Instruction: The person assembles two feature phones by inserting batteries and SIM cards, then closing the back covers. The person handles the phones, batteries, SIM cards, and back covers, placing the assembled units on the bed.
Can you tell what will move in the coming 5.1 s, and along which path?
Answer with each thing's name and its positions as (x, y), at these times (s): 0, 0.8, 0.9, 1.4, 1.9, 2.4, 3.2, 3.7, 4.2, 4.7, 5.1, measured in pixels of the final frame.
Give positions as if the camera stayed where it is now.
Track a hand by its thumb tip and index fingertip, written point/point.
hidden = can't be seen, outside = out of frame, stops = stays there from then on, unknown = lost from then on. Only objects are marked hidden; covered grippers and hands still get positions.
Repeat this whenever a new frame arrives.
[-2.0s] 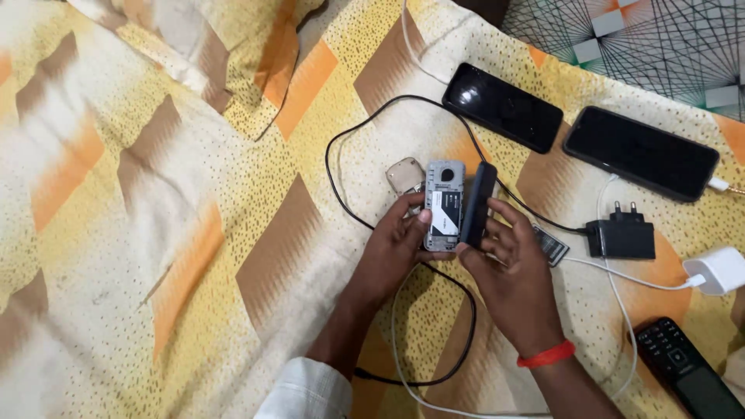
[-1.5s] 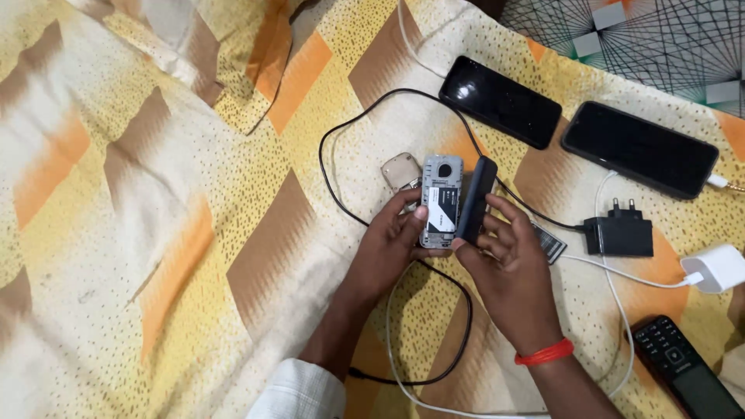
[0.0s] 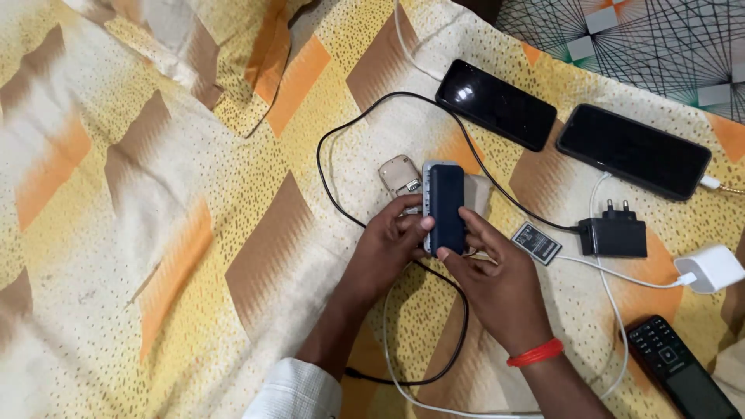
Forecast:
dark blue feature phone: (431, 207) (432, 211) (431, 211) (439, 212) (440, 212) (440, 211) (445, 207) (453, 216) (452, 218) (456, 230) (449, 220)
dark blue back cover: (448, 209) (448, 211) (447, 211) (443, 212) (443, 212) (441, 211) (443, 212) (452, 222) (451, 223) (454, 234) (452, 225)
left hand: (430, 220)/(432, 201) (439, 231)/(437, 204) (439, 230)/(437, 204) (435, 228)/(437, 208) (433, 224)/(443, 209) (429, 220)/(438, 210) (431, 225)/(434, 195) (423, 223)/(424, 199) (424, 226)/(426, 205) (426, 230)/(435, 208) (442, 232)/(448, 210)
right hand: (439, 255)/(461, 207) (430, 267)/(460, 207) (430, 264)/(460, 205) (458, 246)/(469, 208) (451, 251)/(466, 211) (455, 252)/(461, 214) (463, 243)/(481, 200) (480, 241)/(501, 193) (482, 241)/(506, 196) (460, 244)/(465, 218) (460, 241)/(470, 217)

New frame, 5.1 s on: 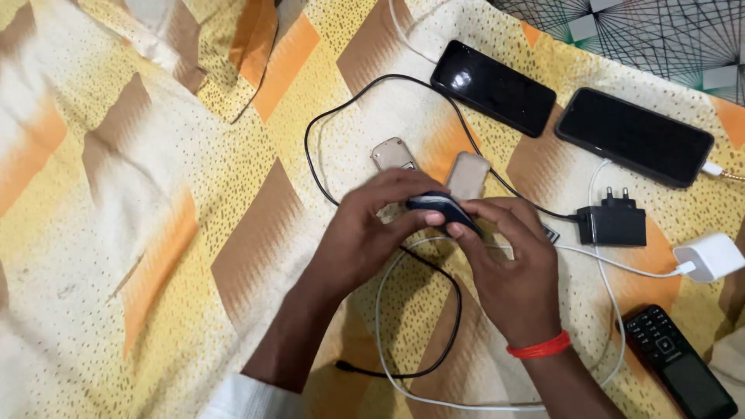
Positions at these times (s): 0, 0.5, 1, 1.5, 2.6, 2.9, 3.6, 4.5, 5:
dark blue feature phone: (445, 208) (459, 206) (464, 205) (465, 202) (470, 200) (494, 197) (468, 269) (378, 200) (401, 225)
dark blue back cover: (447, 214) (459, 210) (464, 210) (465, 208) (470, 206) hidden hidden hidden hidden
beige feature phone: (395, 158) (395, 158) (395, 158) (395, 158) (395, 158) (395, 158) (395, 158) (395, 158) (410, 185)
black and silver phone battery: (551, 234) (551, 234) (551, 234) (551, 234) (551, 234) (551, 234) (551, 234) (534, 236) (529, 236)
left hand: (437, 221)/(443, 198) (463, 226)/(468, 200) (463, 221)/(470, 196) (449, 219)/(446, 188) (431, 213)/(434, 193) (485, 261)/(492, 227) (457, 183)/(444, 167) (362, 144)/(358, 149) (409, 181)/(374, 124)
right hand: (455, 230)/(466, 205) (463, 227)/(476, 195) (464, 225)/(477, 194) (477, 221)/(485, 192) (488, 213)/(504, 188) (519, 199)/(479, 186) (474, 223)/(443, 212) (509, 214)/(506, 194) (519, 249)/(513, 213)

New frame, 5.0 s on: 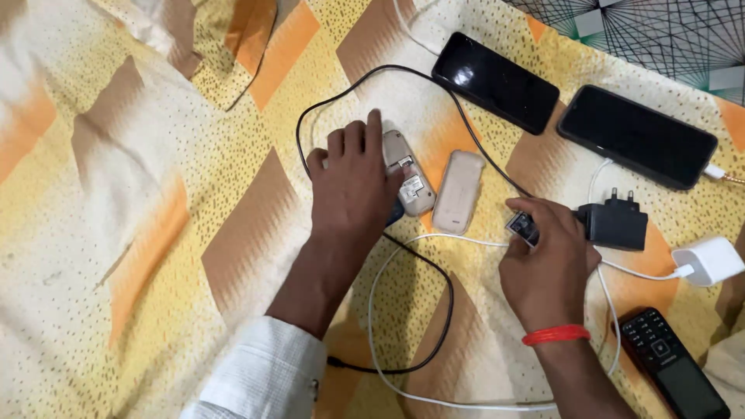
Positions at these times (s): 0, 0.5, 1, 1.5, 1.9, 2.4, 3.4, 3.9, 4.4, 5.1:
beige feature phone: (407, 175) (418, 174) (433, 172) (443, 135) (436, 160) (448, 180) (464, 199) (431, 149) (454, 183) (446, 186)
black and silver phone battery: (524, 228) (519, 215) (523, 210) (522, 220) (525, 219) (512, 210) (521, 206) (509, 207) (498, 213) (503, 198)
left hand: (407, 173)/(373, 115) (410, 187)/(372, 128) (417, 185)/(381, 139) (420, 138)/(409, 116) (431, 150)/(408, 123) (404, 130)/(423, 146) (429, 145)/(446, 160) (410, 156)/(416, 143) (444, 200)/(442, 174) (432, 195)/(440, 177)
right hand: (515, 243)/(509, 207) (504, 219)/(517, 192) (525, 194)/(504, 210) (543, 192)/(508, 223) (544, 190)/(518, 230) (547, 185)/(544, 160) (461, 223)/(459, 189) (514, 207)/(522, 190) (497, 222)/(500, 209) (519, 207)/(498, 184)

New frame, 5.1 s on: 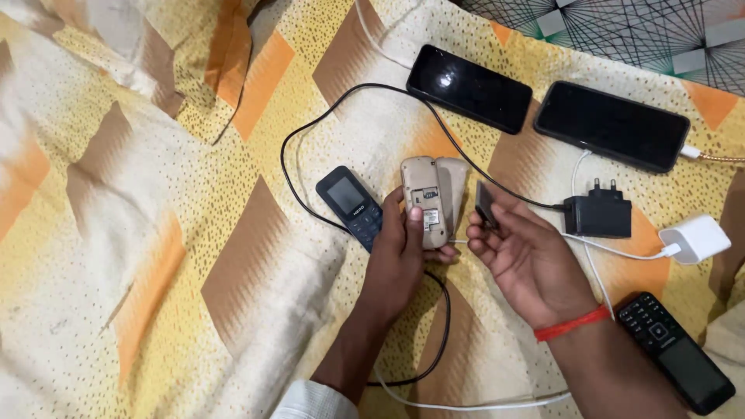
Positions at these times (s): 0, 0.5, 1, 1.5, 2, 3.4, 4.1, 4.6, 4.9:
black and silver phone battery: (485, 205) (509, 201) (492, 221) (442, 207) (436, 212) (441, 218) stops
right hand: (502, 211)/(480, 190) (506, 206)/(498, 201) (496, 221)/(488, 198) (454, 236)/(454, 196) (447, 240)/(443, 205) (440, 248)/(437, 212) stops

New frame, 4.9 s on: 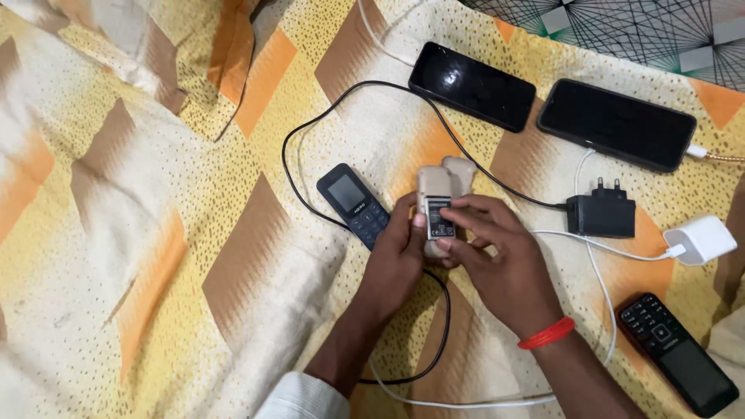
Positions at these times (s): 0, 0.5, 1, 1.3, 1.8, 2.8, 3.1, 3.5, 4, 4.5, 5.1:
beige feature phone: (436, 209) (445, 209) (448, 204) (445, 203) (445, 204) (416, 183) (420, 190) (417, 169) (424, 195) (420, 175) (430, 181)
beige back cover: (460, 175) (460, 175) (460, 175) (460, 175) (460, 175) (466, 197) (479, 204) (473, 219) (500, 190) (480, 189) (437, 198)
black and silver phone battery: (441, 218) (447, 216) (449, 210) (446, 209) (446, 211) (419, 189) (422, 194) (423, 194) (423, 193) (423, 184) hidden
left hand: (422, 212)/(437, 196) (429, 216)/(445, 198) (439, 225)/(445, 201) (435, 225)/(441, 200) (434, 227)/(441, 203) (415, 210)/(416, 187) (419, 212)/(417, 187) (483, 189)/(479, 157) (440, 193)/(417, 170) (434, 189)/(422, 190) (431, 195)/(446, 187)
right hand: (443, 246)/(439, 213) (444, 243)/(466, 191) (450, 237)/(483, 181) (458, 235)/(478, 176) (456, 236)/(475, 181) (481, 218)/(479, 202) (476, 216)/(465, 202) (467, 228)/(453, 195) (512, 202)/(503, 178) (510, 198)/(492, 176) (445, 234)/(465, 191)

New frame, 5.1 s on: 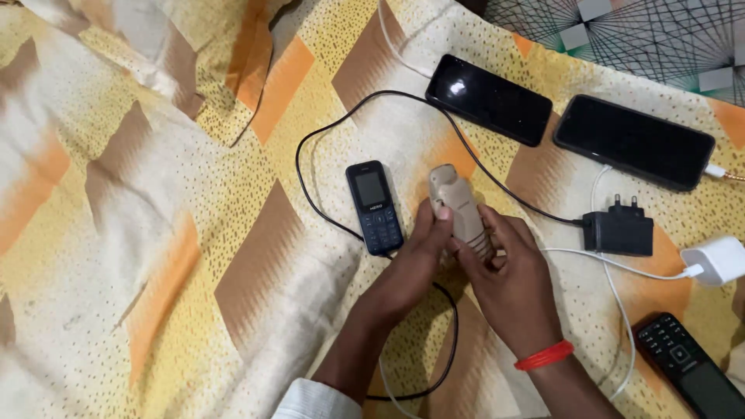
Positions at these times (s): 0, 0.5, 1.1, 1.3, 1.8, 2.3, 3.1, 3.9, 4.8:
beige feature phone: (446, 193) (452, 207) (460, 208) (462, 207) (474, 208) (477, 213) (456, 221) (468, 221) (470, 237)
beige back cover: (464, 216) (464, 215) (471, 210) (472, 208) (481, 208) (482, 213) (457, 219) (465, 223) (470, 240)
left hand: (447, 208)/(460, 200) (458, 223)/(462, 192) (460, 226)/(461, 192) (461, 225)/(460, 192) (470, 227)/(477, 196) (478, 234)/(487, 201) (461, 213)/(466, 217) (445, 215)/(440, 180) (450, 252)/(451, 231)
right hand: (460, 247)/(481, 204) (463, 249)/(475, 209) (465, 248)/(477, 207) (466, 245)/(478, 208) (467, 249)/(479, 215) (474, 252)/(482, 217) (468, 246)/(476, 214) (478, 244)/(481, 215) (477, 253)/(477, 228)

